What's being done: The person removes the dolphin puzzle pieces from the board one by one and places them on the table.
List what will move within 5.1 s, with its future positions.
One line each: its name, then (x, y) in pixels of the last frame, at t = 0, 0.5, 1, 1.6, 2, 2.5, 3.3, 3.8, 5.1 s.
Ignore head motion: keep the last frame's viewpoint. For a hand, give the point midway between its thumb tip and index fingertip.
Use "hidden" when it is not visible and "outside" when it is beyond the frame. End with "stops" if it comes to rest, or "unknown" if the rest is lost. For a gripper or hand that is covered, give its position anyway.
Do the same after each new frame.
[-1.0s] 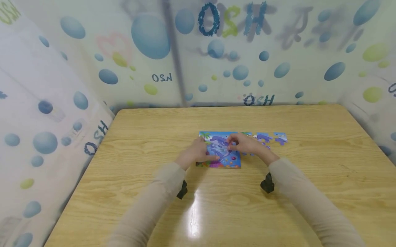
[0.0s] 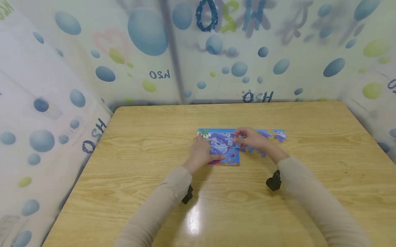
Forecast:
blue puzzle piece with dolphin tail: (231, 141) (255, 142) (276, 146) (282, 150) stops
left hand: (211, 150) (206, 146) (200, 148) (200, 148) unknown
right hand: (230, 138) (253, 141) (273, 141) (280, 145) (280, 145) unknown

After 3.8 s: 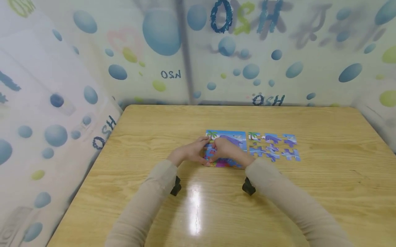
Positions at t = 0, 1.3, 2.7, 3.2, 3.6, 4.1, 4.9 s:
corner puzzle piece with green coral: (212, 159) (214, 157) (261, 168) stops
right hand: (208, 155) (211, 151) (257, 164) (256, 159) (235, 154) (220, 154) (220, 160)

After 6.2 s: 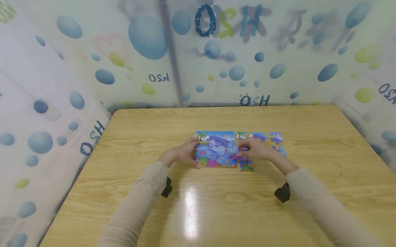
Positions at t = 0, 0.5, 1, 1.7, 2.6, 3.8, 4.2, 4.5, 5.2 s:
puzzle piece with pink coral: (238, 155) (261, 162) (264, 166) stops
blue corner puzzle piece with red fish: (230, 162) (230, 162) (230, 162) (230, 162) (230, 162) (228, 156) (249, 149) (266, 150) (288, 165)
right hand: (235, 154) (254, 159) (260, 164) (262, 162) (223, 155) (222, 156) (243, 153) (259, 153) (282, 161)

